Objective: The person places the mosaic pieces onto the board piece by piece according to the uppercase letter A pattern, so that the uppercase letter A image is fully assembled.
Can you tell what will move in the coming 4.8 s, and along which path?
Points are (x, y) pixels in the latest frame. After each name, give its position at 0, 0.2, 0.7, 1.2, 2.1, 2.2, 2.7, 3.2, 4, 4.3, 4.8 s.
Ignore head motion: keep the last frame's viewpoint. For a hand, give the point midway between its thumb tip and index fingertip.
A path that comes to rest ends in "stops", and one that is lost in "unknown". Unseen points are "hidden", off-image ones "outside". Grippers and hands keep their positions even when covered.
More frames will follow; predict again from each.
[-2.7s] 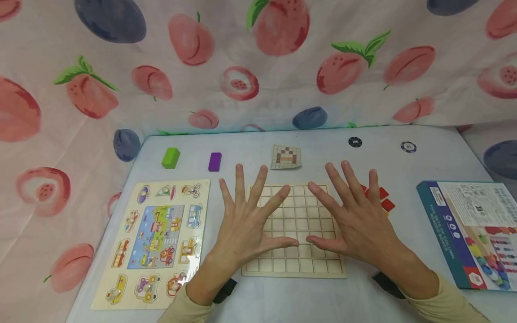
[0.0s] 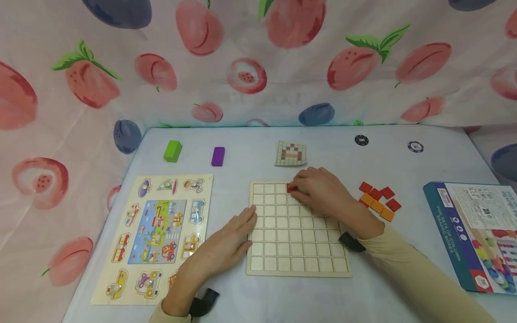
red square mosaic tile: (366, 188) (366, 188) (366, 187) (366, 186) (316, 193) (310, 195) (305, 198) stops
red square mosaic tile: (387, 193) (387, 193) (387, 193) (387, 193) (387, 193) (387, 193) (387, 193) (387, 192) (388, 192) (388, 191) (361, 193)
right hand: (292, 191) (307, 188) (359, 187) (363, 188) (314, 194) (309, 196) (304, 201) (339, 194) (391, 198) (390, 196) (362, 196)

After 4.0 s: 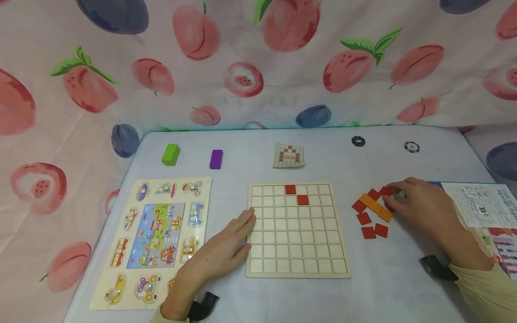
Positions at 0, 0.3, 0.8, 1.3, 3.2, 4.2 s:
red square mosaic tile: (385, 192) (385, 191) (359, 193) (318, 210) stops
red square mosaic tile: (391, 205) (391, 205) (391, 205) (391, 205) (394, 208) (353, 213)
right hand: (389, 198) (388, 196) (360, 197) (320, 211) (395, 212) (354, 216)

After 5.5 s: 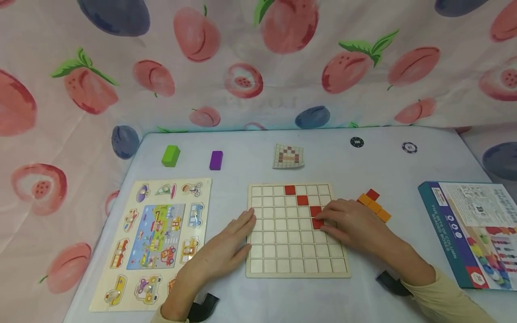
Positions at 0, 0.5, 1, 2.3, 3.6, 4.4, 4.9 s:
red square mosaic tile: (372, 195) (378, 196) (382, 197) (366, 207) (320, 236) stops
right hand: (320, 225) (348, 206) (381, 202) (367, 211) (324, 240) (373, 232) (380, 233)

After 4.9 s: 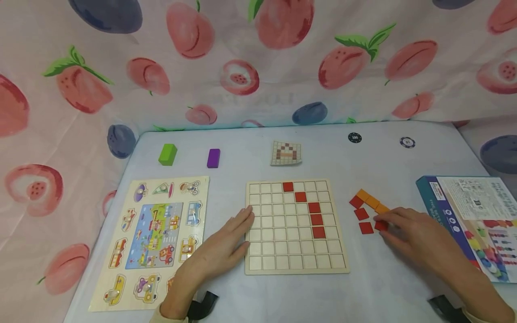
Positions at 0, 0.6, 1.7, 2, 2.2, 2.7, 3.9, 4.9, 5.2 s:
red square mosaic tile: (381, 225) (357, 215) (277, 200) stops
red square mosaic tile: (356, 202) (356, 202) (356, 202) (356, 202) (356, 202) hidden (334, 195) (267, 210) (266, 210)
right hand: (378, 229) (354, 219) (277, 203) (278, 202) (289, 202) (343, 205) (333, 197) (268, 214) (270, 215)

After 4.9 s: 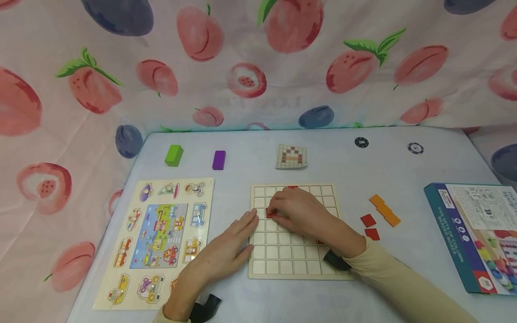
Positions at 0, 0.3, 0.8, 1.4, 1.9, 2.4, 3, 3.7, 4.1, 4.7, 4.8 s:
red square mosaic tile: (368, 220) (368, 220) (368, 220) (367, 220) (374, 221) (364, 218) (295, 228) (271, 226) stops
right hand: (272, 217) (274, 218) (313, 216) (363, 224) (372, 224) (361, 222) (295, 230) (273, 230) (273, 229) (311, 231) (324, 232)

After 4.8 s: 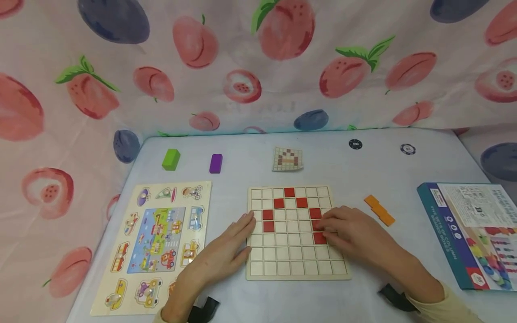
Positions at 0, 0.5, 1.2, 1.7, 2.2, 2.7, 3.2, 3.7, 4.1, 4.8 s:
red square mosaic tile: (367, 234) (367, 234) (328, 234) (279, 242) (269, 241) stops
orange square mosaic tile: (371, 201) (371, 201) (371, 201) (371, 201) (371, 201) (371, 201) (370, 202) (369, 203) (367, 204) (330, 214)
right hand: (320, 232) (364, 238) (327, 236) (280, 244) (270, 245) (283, 239) (354, 205) (372, 205) (367, 206) (332, 214)

